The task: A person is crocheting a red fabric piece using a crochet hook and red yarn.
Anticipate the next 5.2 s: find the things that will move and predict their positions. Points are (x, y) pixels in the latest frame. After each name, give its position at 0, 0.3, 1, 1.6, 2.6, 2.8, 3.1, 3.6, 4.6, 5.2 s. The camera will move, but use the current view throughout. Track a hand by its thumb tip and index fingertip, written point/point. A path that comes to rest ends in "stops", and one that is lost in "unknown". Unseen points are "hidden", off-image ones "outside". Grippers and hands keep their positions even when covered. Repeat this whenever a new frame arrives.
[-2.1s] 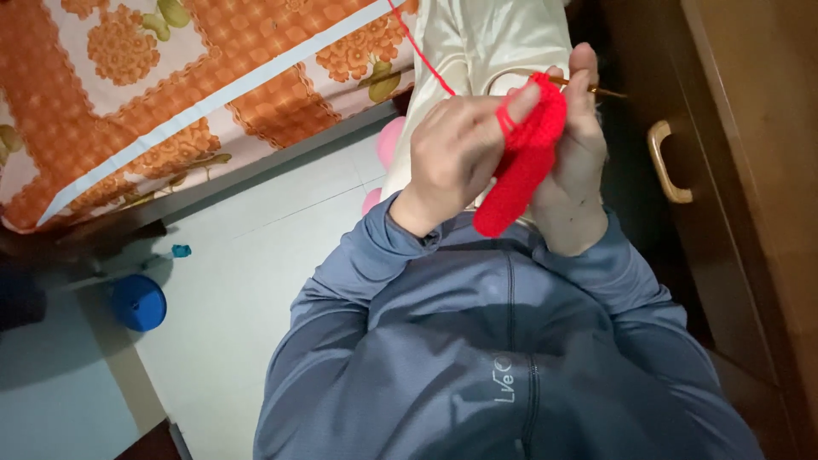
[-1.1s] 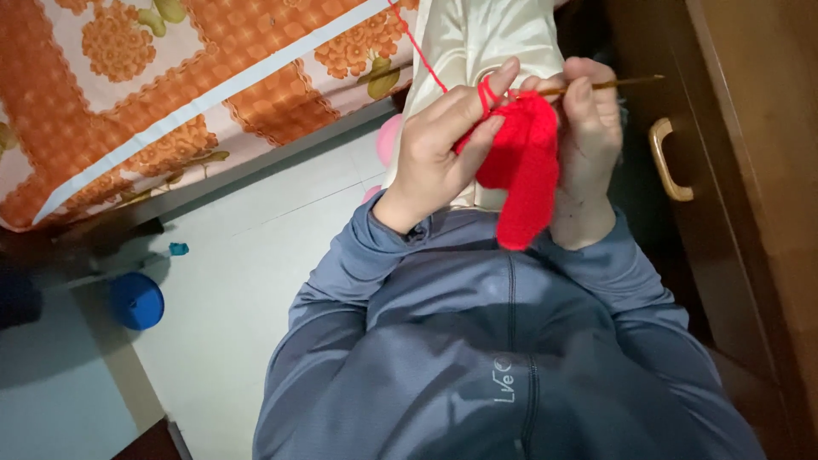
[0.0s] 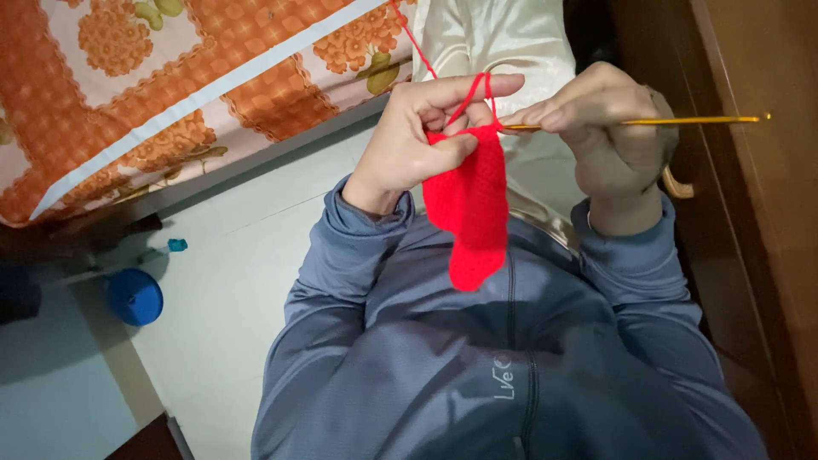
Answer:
red crocheted fabric piece: (470, 202) (494, 169) (503, 173) (514, 154) (496, 174) (498, 174) (496, 167) (493, 178) (517, 171) (525, 180)
gold crochet hook: (634, 123) (603, 80) (587, 114) (591, 91) (612, 86) (617, 99) (586, 150) (589, 156) (597, 102) (597, 106)
left hand: (464, 141)/(512, 83) (491, 120)/(516, 70) (505, 119)/(527, 54) (505, 123)/(515, 56) (479, 113)/(496, 65) (478, 112)/(493, 64) (481, 112)/(491, 59) (494, 117)/(502, 51) (497, 128)/(509, 76) (434, 150)/(469, 143)
right hand: (562, 119)/(548, 125) (574, 87)/(562, 84) (534, 112)/(515, 102) (542, 95)/(529, 95) (565, 100)/(543, 102) (563, 108)/(537, 104) (531, 128)/(510, 119) (556, 140)/(533, 132) (554, 106)/(535, 101) (561, 111)/(541, 119)

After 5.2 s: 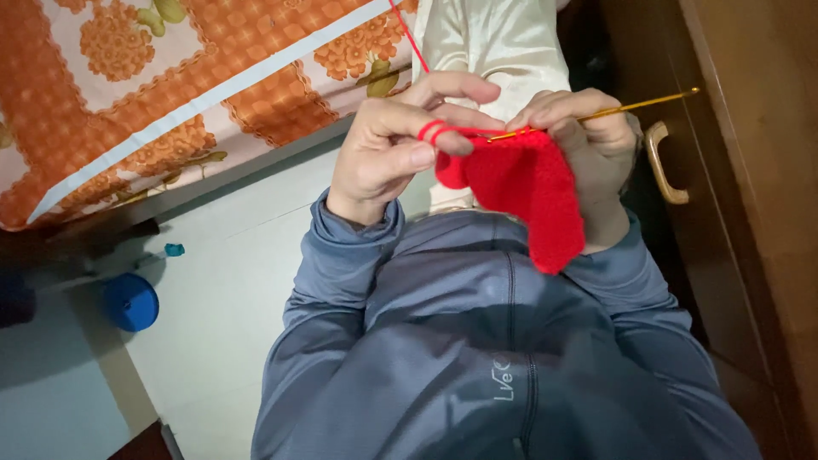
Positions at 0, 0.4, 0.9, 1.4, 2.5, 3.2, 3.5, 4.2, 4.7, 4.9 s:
red crocheted fabric piece: (524, 185) (515, 189) (529, 169) (539, 154) (486, 194) (499, 158) (502, 165) (504, 155) (508, 154) (505, 165)
gold crochet hook: (593, 114) (579, 125) (618, 130) (598, 92) (620, 131) (588, 81) (573, 131) (568, 117) (595, 97) (590, 96)
left hand: (435, 155)/(469, 148) (453, 162)/(482, 134) (504, 129)/(517, 101) (498, 119)/(496, 72) (466, 143)/(496, 61) (462, 124)/(503, 58) (469, 110)/(505, 55) (486, 99)/(503, 48) (477, 116)/(476, 39) (478, 114)/(475, 39)
right hand: (559, 118)/(539, 126) (541, 130)/(525, 141) (577, 116)/(562, 98) (590, 83)/(574, 76) (557, 122)/(539, 132) (561, 89)/(538, 90) (530, 121)/(508, 110) (521, 107)/(502, 101) (557, 100)/(541, 100) (560, 104)/(534, 105)

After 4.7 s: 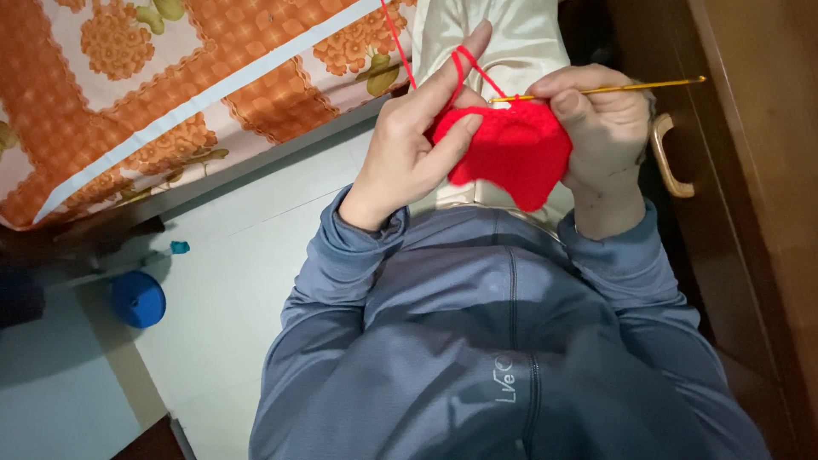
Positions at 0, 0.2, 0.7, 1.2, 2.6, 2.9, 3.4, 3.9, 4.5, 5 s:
red crocheted fabric piece: (509, 149) (506, 161) (510, 159) (509, 152) (514, 159) (514, 158) (512, 166) (500, 161) (498, 167) (485, 188)
gold crochet hook: (598, 89) (593, 88) (619, 88) (609, 127) (604, 142) (590, 143) (579, 91) (597, 117) (599, 130) (611, 146)
left hand: (476, 110)/(474, 31) (478, 108)/(473, 31) (482, 110)/(479, 46) (473, 107)/(482, 55) (497, 120)/(517, 86) (497, 117)/(519, 86) (499, 126)/(510, 87) (480, 108)/(470, 35) (503, 123)/(484, 32) (487, 134)/(497, 43)
right hand: (559, 93)/(543, 93) (562, 97)/(535, 98) (576, 98)/(547, 98) (555, 115)/(526, 115) (547, 123)/(543, 109) (549, 114)/(545, 110) (571, 92)/(558, 86) (553, 117)/(552, 109) (544, 122)/(541, 118) (539, 136)/(536, 132)

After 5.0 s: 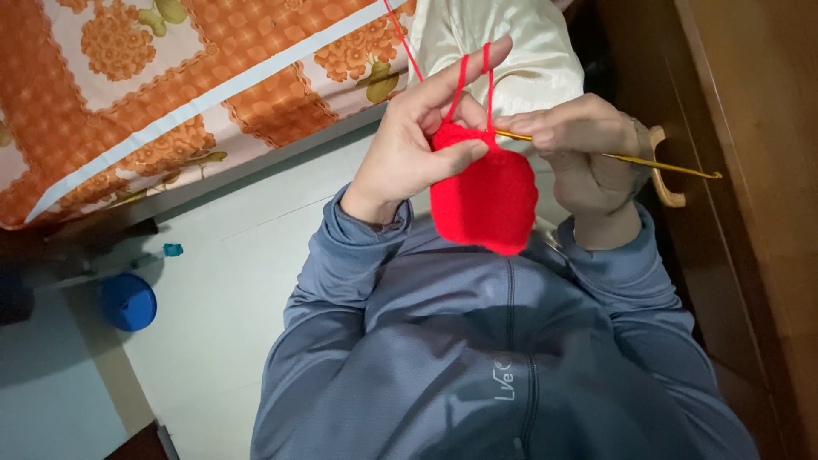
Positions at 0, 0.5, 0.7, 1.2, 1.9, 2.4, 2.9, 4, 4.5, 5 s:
red crocheted fabric piece: (483, 194) (495, 172) (492, 172) (468, 195) (490, 185) (488, 180) (468, 190) (465, 191) (463, 192) (471, 187)
gold crochet hook: (606, 155) (595, 160) (584, 173) (594, 182) (574, 178) (565, 181) (598, 174) (609, 128) (610, 119) (601, 98)
left hand: (486, 141)/(497, 54) (499, 135)/(487, 41) (498, 136)/(486, 37) (470, 139)/(495, 49) (494, 136)/(492, 34) (502, 135)/(479, 34) (470, 136)/(494, 58) (461, 146)/(513, 64) (461, 147)/(514, 66) (474, 144)/(516, 62)
right hand: (537, 144)/(533, 140) (540, 146)/(538, 136) (531, 152)/(527, 143) (543, 151)/(531, 156) (523, 174)/(524, 152) (527, 161)/(519, 130) (544, 160)/(534, 160) (558, 129)/(545, 131) (569, 123)/(554, 127) (571, 103)/(565, 105)

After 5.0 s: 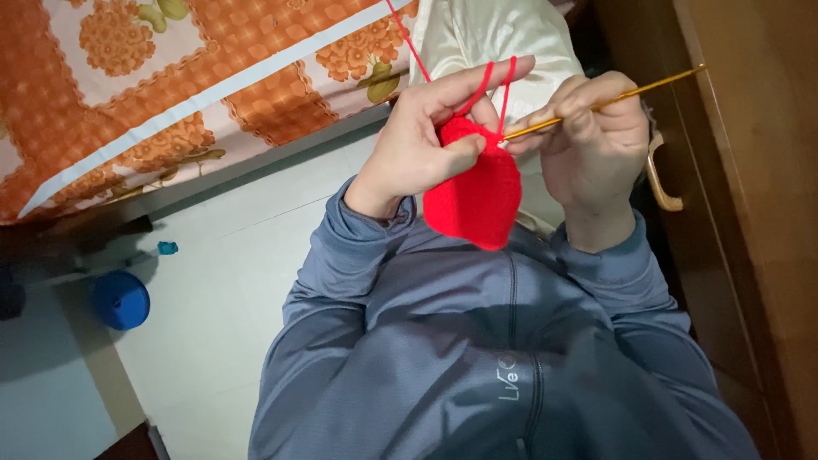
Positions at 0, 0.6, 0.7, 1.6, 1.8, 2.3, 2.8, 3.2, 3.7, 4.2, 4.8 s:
red crocheted fabric piece: (473, 188) (477, 186) (482, 188) (491, 181) (481, 190) (478, 190) (497, 167) (507, 186) (549, 195) (575, 234) (566, 244)
gold crochet hook: (603, 102) (594, 192) (590, 199) (581, 164) (593, 167) (611, 121) (568, 127) (573, 118) (617, 134) (692, 211) (651, 218)
left hand: (477, 146)/(520, 65) (481, 144)/(515, 63) (484, 144)/(514, 62) (501, 134)/(494, 40) (485, 133)/(488, 47) (482, 135)/(496, 62) (502, 115)/(509, 48) (493, 147)/(510, 92) outside (394, 64)/(383, 63) (402, 40)/(404, 28)
right hand: (573, 106)/(567, 108) (546, 165)/(530, 162) (543, 185)/(533, 169) (538, 145)/(539, 136) (550, 147)/(540, 147) (577, 122)/(563, 122) (540, 126)/(516, 113) (526, 136)/(513, 140) (600, 133)/(589, 152) (668, 245)/(660, 245) (640, 235)/(626, 244)

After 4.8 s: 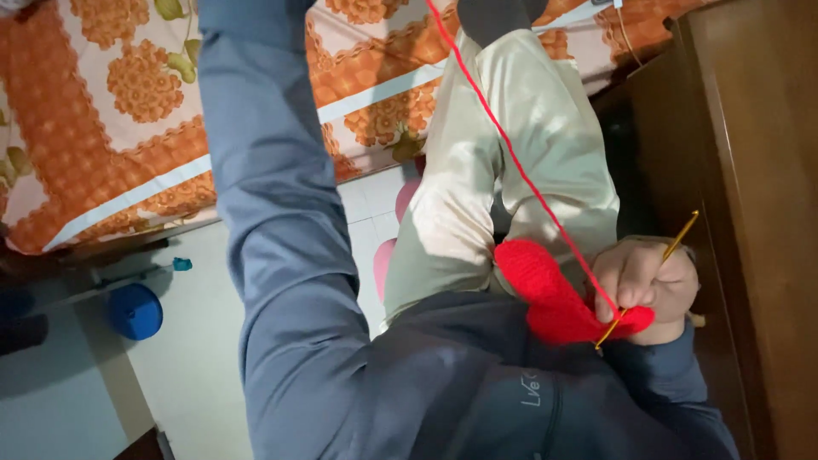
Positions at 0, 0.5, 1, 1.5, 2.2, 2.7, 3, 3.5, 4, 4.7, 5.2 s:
red crocheted fabric piece: (562, 300) (572, 277) (556, 258) (561, 265) (536, 273) (550, 241) (547, 227) (537, 252) (541, 253) (540, 227) (525, 239)
gold crochet hook: (648, 280) (650, 225) (640, 204) (652, 218) (580, 220) (621, 184) (636, 161) (650, 181) (650, 183) (634, 253) (640, 263)
right hand: (638, 297)/(623, 304) (621, 229)/(606, 242) (603, 215)/(589, 213) (601, 235)/(589, 232) (543, 235)/(540, 238) (586, 192)/(577, 194) (610, 161)/(589, 154) (623, 185)/(608, 175) (631, 193)/(609, 177) (590, 219)/(556, 181) (604, 243)/(591, 230)

